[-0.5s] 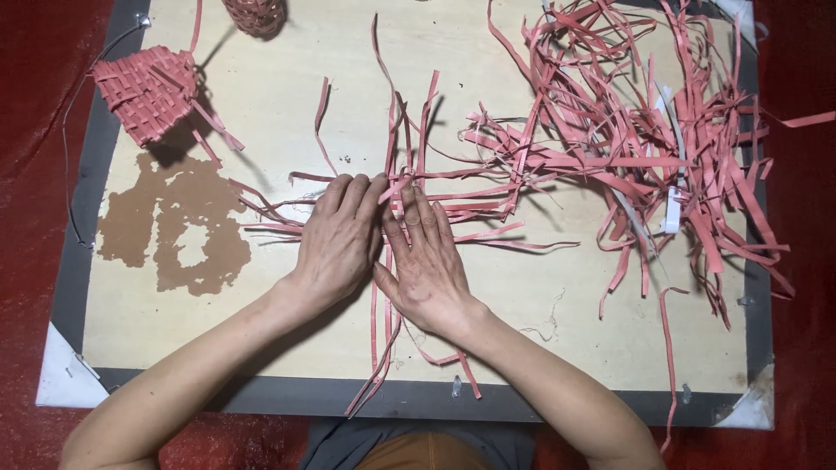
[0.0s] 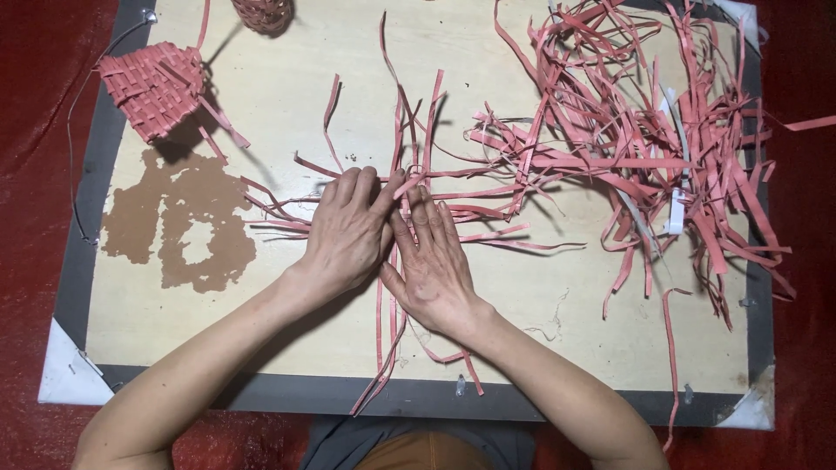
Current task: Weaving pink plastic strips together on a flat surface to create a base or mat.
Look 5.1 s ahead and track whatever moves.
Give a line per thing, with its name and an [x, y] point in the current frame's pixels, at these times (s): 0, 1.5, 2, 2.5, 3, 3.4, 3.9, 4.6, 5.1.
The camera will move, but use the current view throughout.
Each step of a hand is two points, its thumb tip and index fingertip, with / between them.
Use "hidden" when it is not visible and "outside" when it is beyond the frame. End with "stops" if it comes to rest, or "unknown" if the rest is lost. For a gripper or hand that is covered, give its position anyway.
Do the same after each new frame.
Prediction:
long pink plastic strip: [427, 187] [427, 187] [427, 187] [427, 187] [427, 187] [421, 238] stops
left hand: [390, 218]/[401, 176] [394, 222]/[401, 186] [396, 224]/[407, 192] [404, 228]/[419, 195] [407, 236]/[425, 204] [406, 237]/[422, 208] [403, 234]/[415, 208] [405, 232]/[420, 206] [406, 232]/[425, 200]
right hand: [382, 267]/[391, 212] [409, 235]/[418, 194] [425, 215]/[424, 184] [454, 185]/[464, 182] [447, 180]/[458, 180] [431, 139]/[422, 124] [423, 106]/[421, 114] [430, 124]/[435, 112] [457, 125]/[438, 117]

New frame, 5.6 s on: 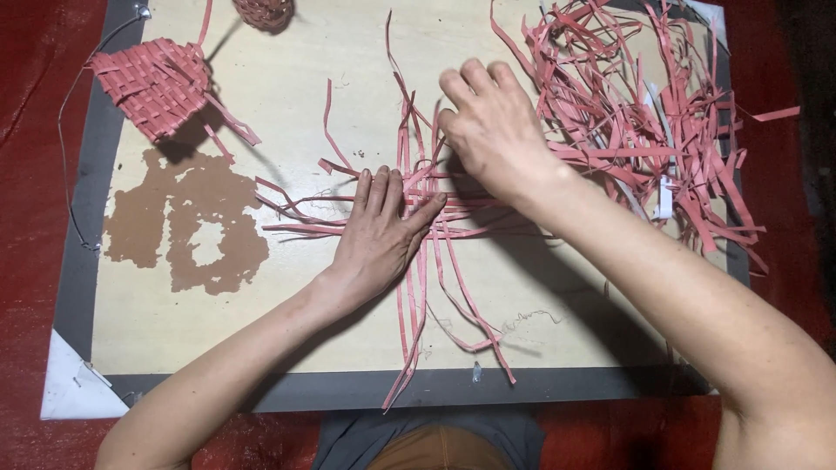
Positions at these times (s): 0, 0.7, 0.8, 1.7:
right hand: [455, 122]/[458, 126] [467, 170]/[457, 149] [466, 165]/[461, 153] [482, 154]/[487, 175]

